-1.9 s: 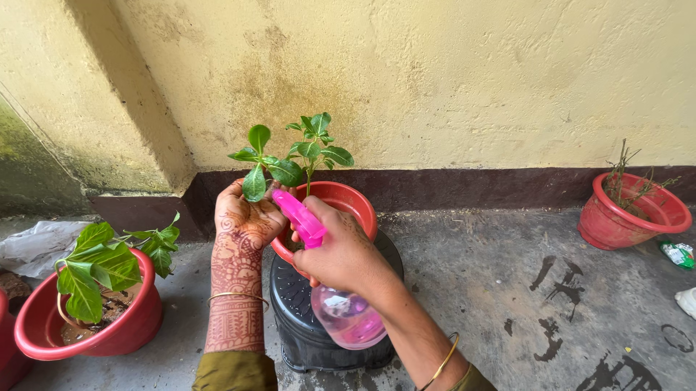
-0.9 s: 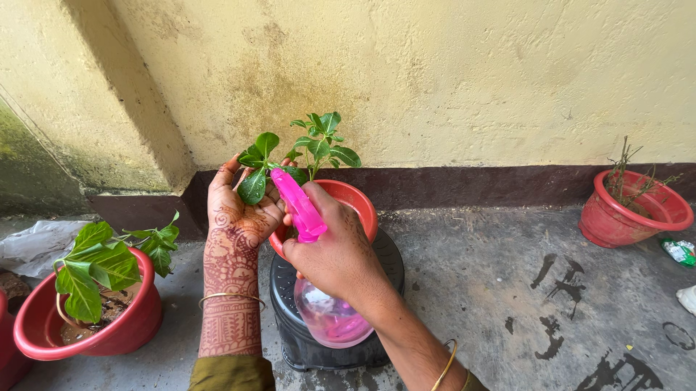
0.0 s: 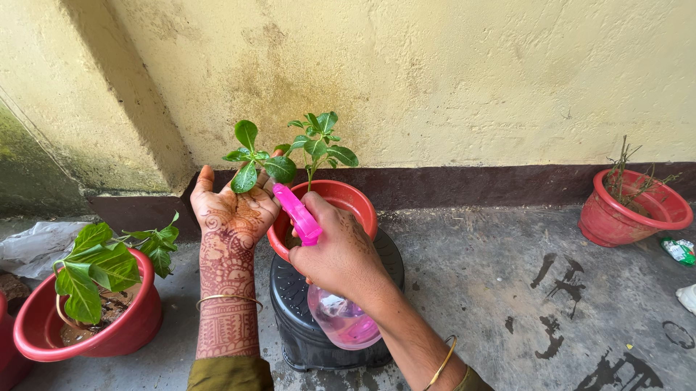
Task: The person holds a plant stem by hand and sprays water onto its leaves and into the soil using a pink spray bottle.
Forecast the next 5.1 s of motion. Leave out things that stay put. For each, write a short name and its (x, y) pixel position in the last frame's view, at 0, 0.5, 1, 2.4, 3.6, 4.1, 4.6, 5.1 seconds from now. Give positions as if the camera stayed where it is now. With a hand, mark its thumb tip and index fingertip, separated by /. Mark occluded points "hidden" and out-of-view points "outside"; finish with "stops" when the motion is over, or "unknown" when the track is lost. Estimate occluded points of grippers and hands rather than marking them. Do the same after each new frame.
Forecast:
pink spray bottle: (328, 276) (341, 267) (341, 266) (347, 262) (348, 253) (352, 253) (343, 262) (341, 262)
left hand: (203, 167)/(260, 152) (219, 163)/(266, 160) (256, 179)/(240, 167) (222, 163)/(235, 161) (266, 173)/(299, 195) (241, 174)/(297, 154) (234, 183)/(284, 157) (232, 181)/(280, 158)
right hand: (299, 247)/(297, 214) (317, 239)/(321, 215) (312, 238)/(311, 196) (318, 234)/(317, 205) (321, 222)/(324, 184) (324, 219)/(326, 184) (313, 230)/(320, 207) (308, 232)/(317, 205)

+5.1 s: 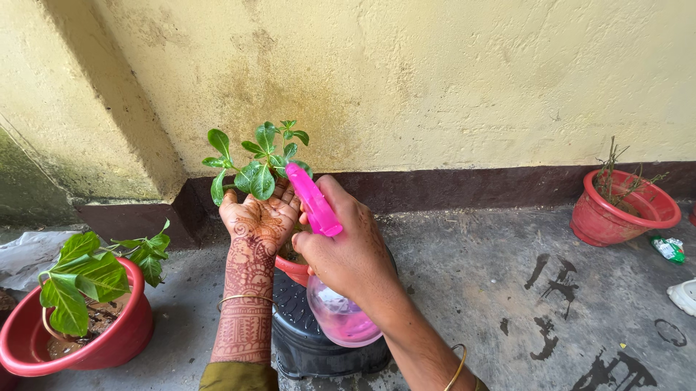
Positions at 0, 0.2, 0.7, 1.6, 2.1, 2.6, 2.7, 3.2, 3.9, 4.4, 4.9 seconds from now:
left hand: (224, 186)/(272, 162) (227, 189)/(270, 165) (225, 185)/(269, 165) (224, 188)/(267, 168) (221, 185)/(262, 163) (215, 189)/(253, 164) (211, 188)/(251, 166) (207, 188)/(243, 167) (211, 185)/(241, 164) (289, 212)/(269, 214) (302, 235)/(249, 230)
right hand: (300, 236)/(309, 209) (301, 241)/(306, 211) (296, 246)/(297, 210) (300, 239)/(306, 207) (307, 226)/(312, 200) (316, 228)/(324, 210) (316, 233)/(324, 212) (296, 238)/(296, 214) (301, 237)/(302, 214) (314, 232)/(313, 200) (309, 232)/(310, 204)

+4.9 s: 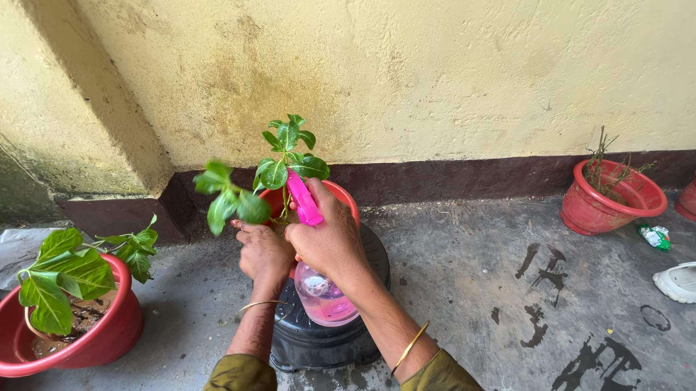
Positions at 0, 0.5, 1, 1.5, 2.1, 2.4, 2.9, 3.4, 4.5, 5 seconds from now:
pink spray bottle: (318, 257) (321, 257) (323, 255) (327, 256) (331, 253) (332, 251) (334, 249) stops
red pot with small-leaved green plant: (304, 226) (292, 230) (295, 225) (291, 230) stops
left hand: (289, 230)/(234, 226) (243, 221)/(241, 203) (255, 221)/(252, 208) (246, 215)/(252, 217) (250, 190)/(274, 194) (246, 169)/(278, 174) (236, 160)/(280, 154) (228, 172)/(263, 148) (221, 170)/(277, 144) (216, 169)/(276, 148)
right hand: (292, 228)/(294, 199) (296, 227)/(299, 205) (300, 229)/(295, 190) (301, 222)/(302, 194) (304, 224)/(306, 196) (306, 223)/(306, 196) (308, 218)/(306, 185) stops

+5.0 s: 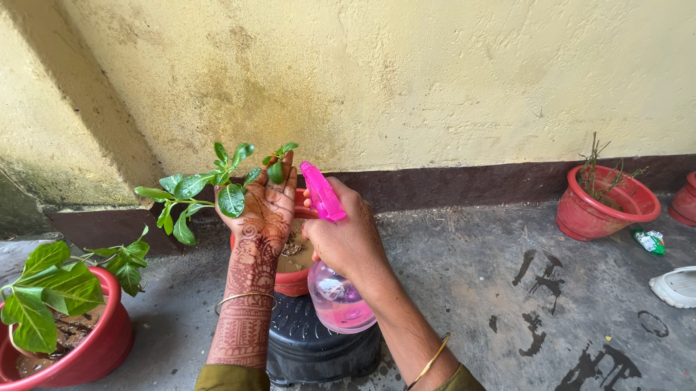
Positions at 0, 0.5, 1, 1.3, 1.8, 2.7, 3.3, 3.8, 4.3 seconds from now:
pink spray bottle: (336, 257) (332, 263) (331, 264) (329, 267) (330, 269) (332, 263) (326, 271) (322, 274) (309, 293)
left hand: (214, 179)/(274, 156) (216, 179)/(277, 152) (208, 177)/(272, 151) (206, 176)/(270, 150) (209, 177)/(271, 149) (208, 179)/(269, 150) (220, 164)/(286, 154) (205, 162)/(253, 156) (240, 159)/(291, 157)
right hand: (310, 226)/(305, 193) (307, 234)/(308, 215) (306, 231)/(310, 213) (301, 234)/(308, 216) (302, 235)/(301, 207) (303, 232)/(307, 214) (296, 241)/(296, 211) (295, 244)/(287, 211) (272, 259)/(263, 219)

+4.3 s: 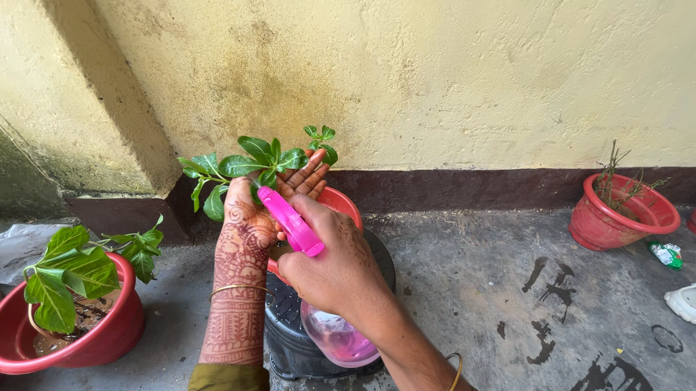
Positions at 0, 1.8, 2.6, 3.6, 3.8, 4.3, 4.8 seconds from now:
pink spray bottle: (326, 288) (343, 272) (349, 268) stops
left hand: (259, 151)/(309, 151) (218, 199)/(224, 187) (278, 236)/(274, 239) (276, 250)/(262, 249) (286, 255)/(265, 251) (268, 238)/(261, 228) (291, 222)/(263, 209)
right hand: (291, 253)/(283, 212) (311, 241)/(310, 212) (319, 236)/(319, 208) (324, 230)/(320, 201) (322, 233)/(318, 204) stops

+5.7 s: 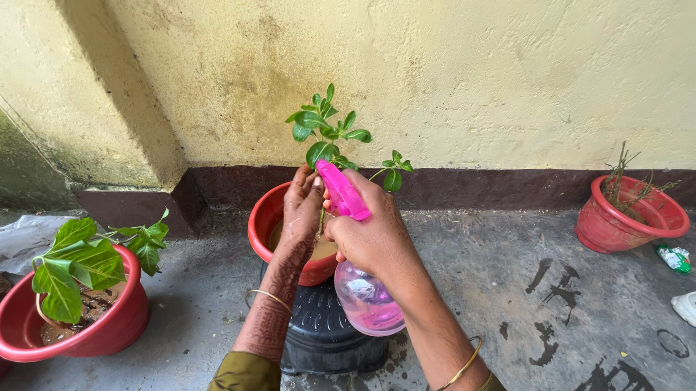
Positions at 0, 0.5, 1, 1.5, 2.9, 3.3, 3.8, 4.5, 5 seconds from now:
left hand: (320, 181)/(320, 162) (318, 176)/(321, 165) (315, 174)/(321, 167) (314, 177)/(319, 168) (316, 191)/(321, 171) (322, 176)/(325, 160) (319, 178)/(316, 160) (305, 190)/(283, 166) (318, 196)/(310, 178)
right hand: (333, 226)/(327, 198) (334, 223)/(330, 205) (333, 228)/(334, 212) (332, 233)/(329, 209) (343, 224)/(346, 209) (343, 216)/(346, 197) (341, 222)/(343, 204) stops

